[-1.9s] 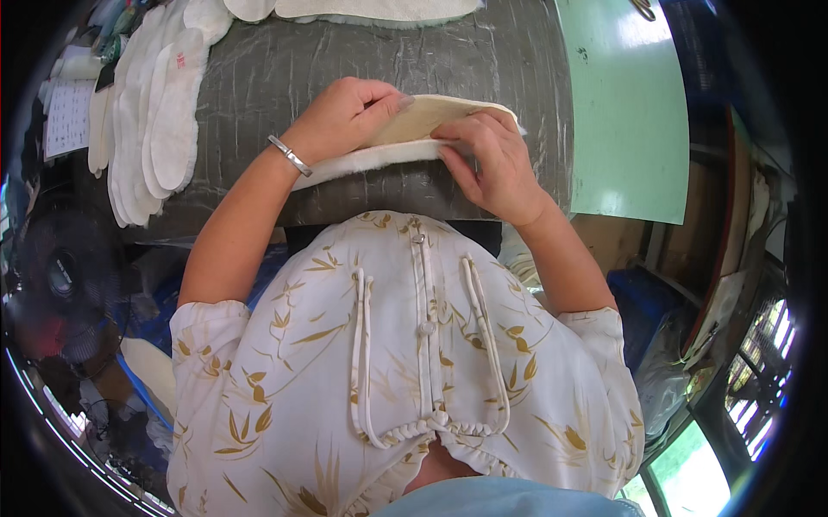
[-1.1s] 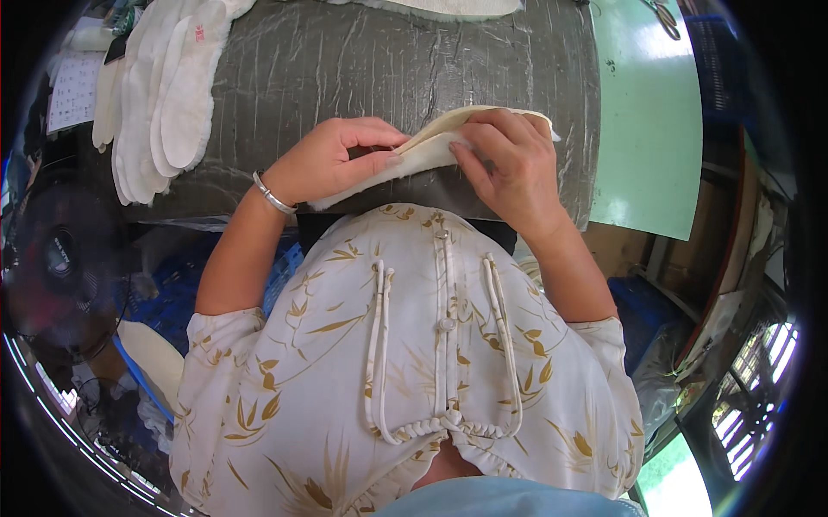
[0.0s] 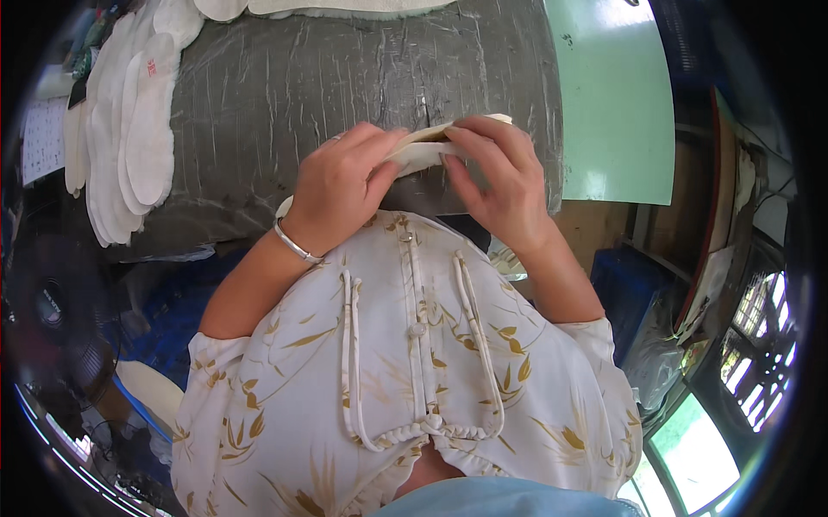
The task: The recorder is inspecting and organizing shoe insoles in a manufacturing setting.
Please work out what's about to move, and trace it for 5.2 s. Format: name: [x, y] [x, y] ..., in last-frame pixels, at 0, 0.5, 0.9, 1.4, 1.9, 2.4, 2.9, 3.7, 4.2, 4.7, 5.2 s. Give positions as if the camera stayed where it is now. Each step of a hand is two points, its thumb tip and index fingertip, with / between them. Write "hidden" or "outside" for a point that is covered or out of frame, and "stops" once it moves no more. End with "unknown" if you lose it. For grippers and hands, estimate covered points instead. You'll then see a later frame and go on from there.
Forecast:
fleece insole with beige backing: [411, 154] [418, 158] [421, 161] [426, 158] [443, 152] [435, 158] [468, 151] [507, 127] [508, 145] [449, 31] [464, 38]
left hand: [392, 166]/[408, 134] [391, 170]/[412, 141] [391, 173]/[416, 149] [404, 171]/[417, 149] [412, 162]/[431, 140] [421, 170]/[430, 144] [427, 155]/[440, 141] [434, 122]/[453, 99] [459, 129]/[474, 113] outside outside
right hand: [452, 159]/[453, 138] [461, 164]/[460, 152] [459, 162]/[461, 151] [460, 160]/[464, 151] [485, 163]/[483, 151] [479, 157]/[488, 146] [514, 158]/[510, 133] [542, 143]/[549, 121] [540, 125]/[526, 116] [466, 86]/[440, 77] [482, 111]/[474, 92]

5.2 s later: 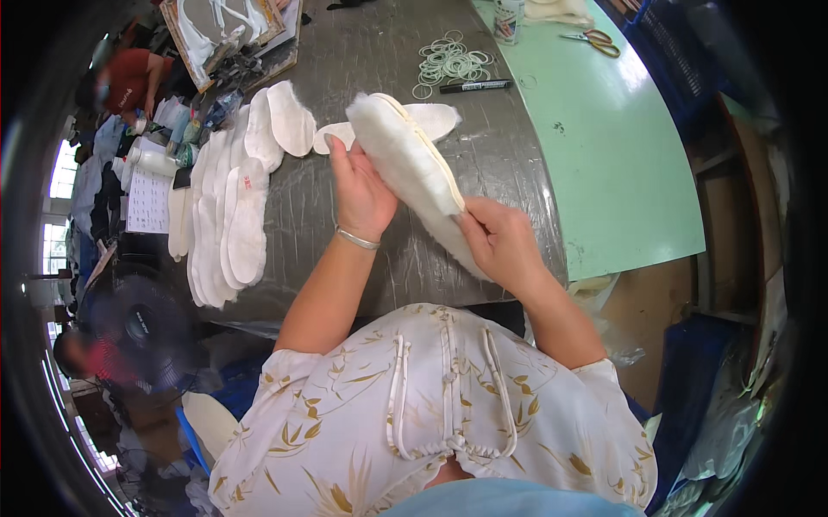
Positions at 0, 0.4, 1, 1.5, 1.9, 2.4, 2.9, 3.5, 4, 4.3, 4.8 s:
fleece insole with beige backing: [419, 174] [446, 182] [612, 188] [619, 172] [625, 202] [631, 173] [608, 139] stops
white fleece insole: [422, 121] [422, 121] [422, 121] [422, 121] [422, 121] [422, 121] [422, 121] [381, 133] [405, 145] [489, 195] [444, 185]
left hand: [336, 137]/[378, 116] [363, 119]/[392, 133] [416, 190]/[421, 183] [404, 211]/[405, 200] [378, 225]/[379, 213] [392, 212]/[394, 201] [377, 228]/[375, 214] [364, 250]/[359, 232] [333, 177]/[330, 168] [325, 212]/[324, 199] [279, 314]/[268, 301]
right hand: [461, 218]/[454, 205] [502, 212]/[497, 195] [579, 194]/[599, 160] [616, 186]/[600, 156] [608, 114]/[615, 92] [587, 171]/[612, 165] [579, 135]/[590, 116] [433, 107]/[434, 92] [490, 141]/[493, 147] [569, 182]/[573, 186] [540, 156]/[532, 157]

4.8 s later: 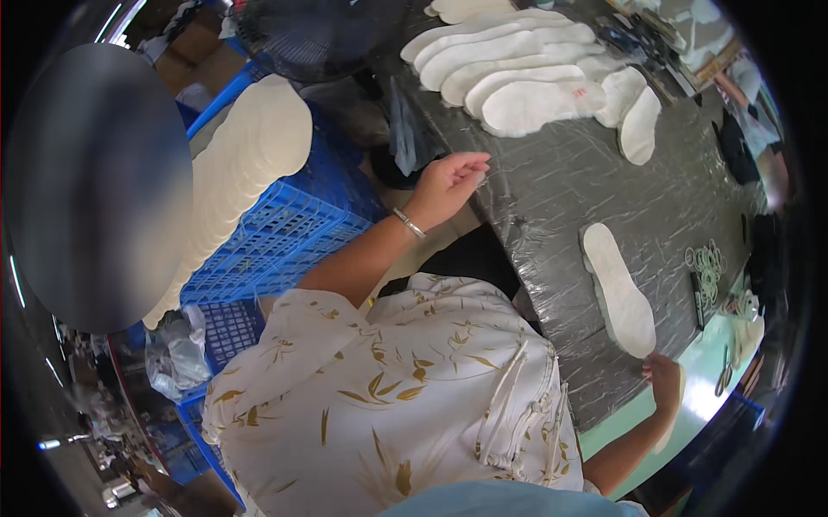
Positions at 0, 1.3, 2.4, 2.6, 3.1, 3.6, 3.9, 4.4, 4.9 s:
beige flat insole marked L: hidden [153, 100] [730, 344] [708, 321] [624, 321] [621, 303] [620, 302] stops
left hand: [479, 177]/[487, 158] [118, 131]/[121, 134] [652, 245]/[672, 209] [625, 224]/[635, 225] [576, 247]/[577, 244] [577, 243]/[578, 213] [580, 243]/[581, 214] [579, 244]/[581, 216] [568, 240]/[579, 218]
right hand: [656, 366]/[651, 358] [670, 318]/[672, 304] [766, 394]/[767, 382] [752, 402]/[757, 390] [650, 401]/[653, 400] [660, 392]/[657, 394] [661, 391]/[657, 394] [657, 392]/[652, 393] [650, 389]/[648, 389]

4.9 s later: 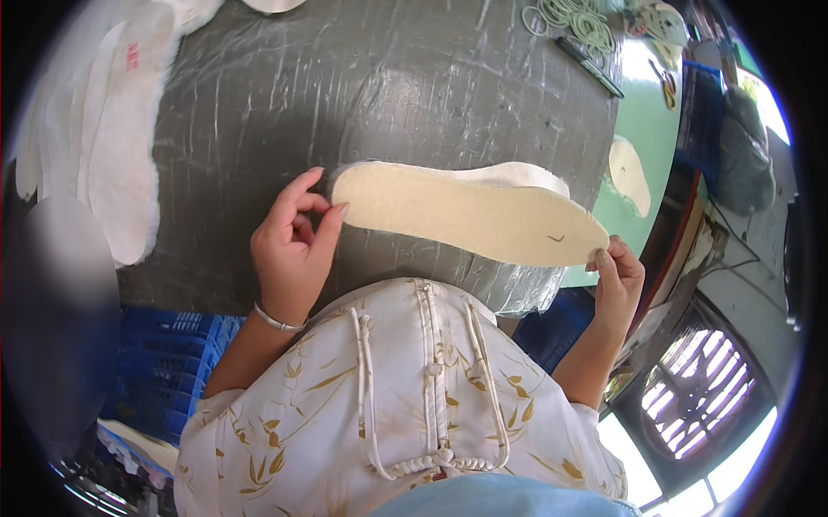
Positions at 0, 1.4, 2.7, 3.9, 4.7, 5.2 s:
white fleece insole: [476, 174] [476, 174] [476, 202] [465, 200] [458, 182] [547, 269]
beige flat insole marked L: [468, 215] [461, 208] [475, 197] [468, 193] [476, 183] [588, 269]
left hand: [337, 211]/[318, 172] [321, 220]/[318, 191] [466, 252]/[490, 173] [470, 245]/[482, 178] [482, 213]/[524, 154] [558, 294]/[544, 210]
right hand: [596, 253]/[594, 251] [571, 210]/[566, 213] [560, 210]/[556, 216] [537, 211]/[535, 218] [579, 182]/[558, 174] [619, 284]/[658, 270]

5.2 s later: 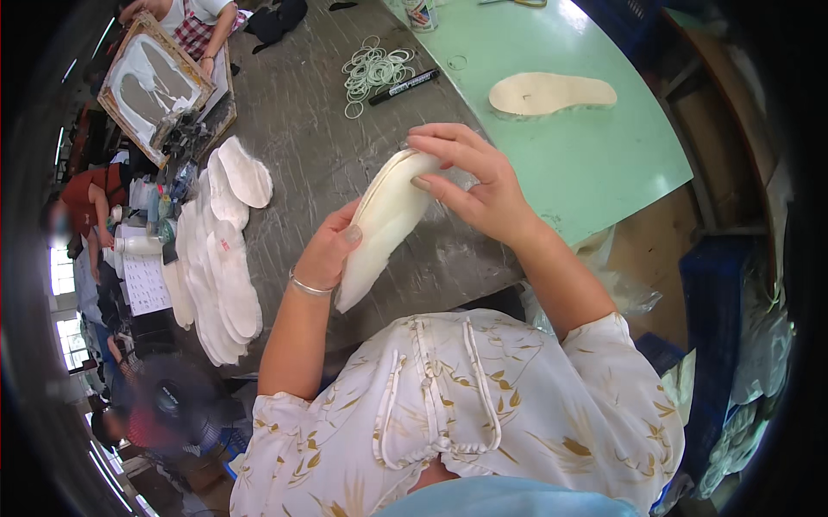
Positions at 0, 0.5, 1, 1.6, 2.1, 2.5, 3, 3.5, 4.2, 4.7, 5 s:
white fleece insole: [386, 225] [390, 239] [376, 237] [374, 259] [376, 258] [343, 248] [358, 233] [357, 231] [378, 259] [350, 248] [346, 249]
beige flat insole marked L: [367, 203] [357, 211] [347, 214] [327, 212] [311, 210] [298, 209] [310, 185] [309, 180] [319, 208] [307, 208] [301, 202]
left hand: [356, 230]/[381, 198] [355, 233]/[389, 201] [348, 244]/[377, 201] [344, 200]/[385, 183] [351, 178]/[362, 177] [276, 163]/[294, 166] [300, 175]/[318, 168] [304, 196]/[319, 180] [333, 237]/[339, 206] [288, 237]/[301, 212] [267, 232]/[280, 207]
right hand: [423, 184]/[413, 145] [424, 194]/[418, 180] [392, 172]/[373, 161] [372, 204]/[350, 197] [373, 195]/[346, 194] [347, 245]/[319, 244] [338, 200]/[319, 176] [336, 196]/[329, 187] [351, 204]/[346, 199] [356, 216]/[338, 202] [356, 233]/[340, 213]

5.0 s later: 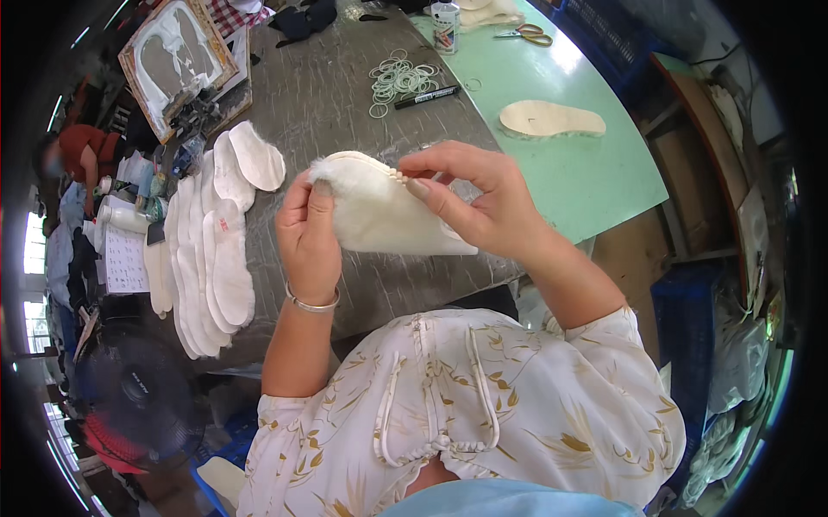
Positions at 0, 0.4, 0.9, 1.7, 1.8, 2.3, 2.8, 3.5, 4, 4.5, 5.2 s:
white fleece insole: [388, 217] [386, 222] [408, 196] [361, 245] [354, 246] [376, 241] [376, 244] [397, 220] [371, 183] [359, 200] [353, 218]
beige flat insole marked L: [365, 158] [374, 163] [374, 159] [362, 233] [352, 237] [372, 231] [372, 234] [389, 207] [385, 204] [381, 200] [361, 213]
left hand: [317, 186]/[330, 166] [321, 189]/[338, 176] [380, 214]/[363, 166] [355, 246]/[365, 228] [362, 242]/[369, 224] [320, 264]/[317, 246] [319, 263]/[321, 251] [355, 238]/[362, 226] [358, 216]/[368, 209] [356, 220]/[374, 218] [314, 186]/[331, 183]
right hand: [422, 188]/[408, 169] [405, 193]/[405, 181] [459, 136]/[446, 124] [414, 209]/[406, 198] [428, 206]/[417, 197] [454, 200]/[442, 192] [461, 202]/[449, 194] [463, 193]/[458, 183] [422, 102]/[388, 117] [362, 140]/[354, 160] [353, 191]/[350, 197]

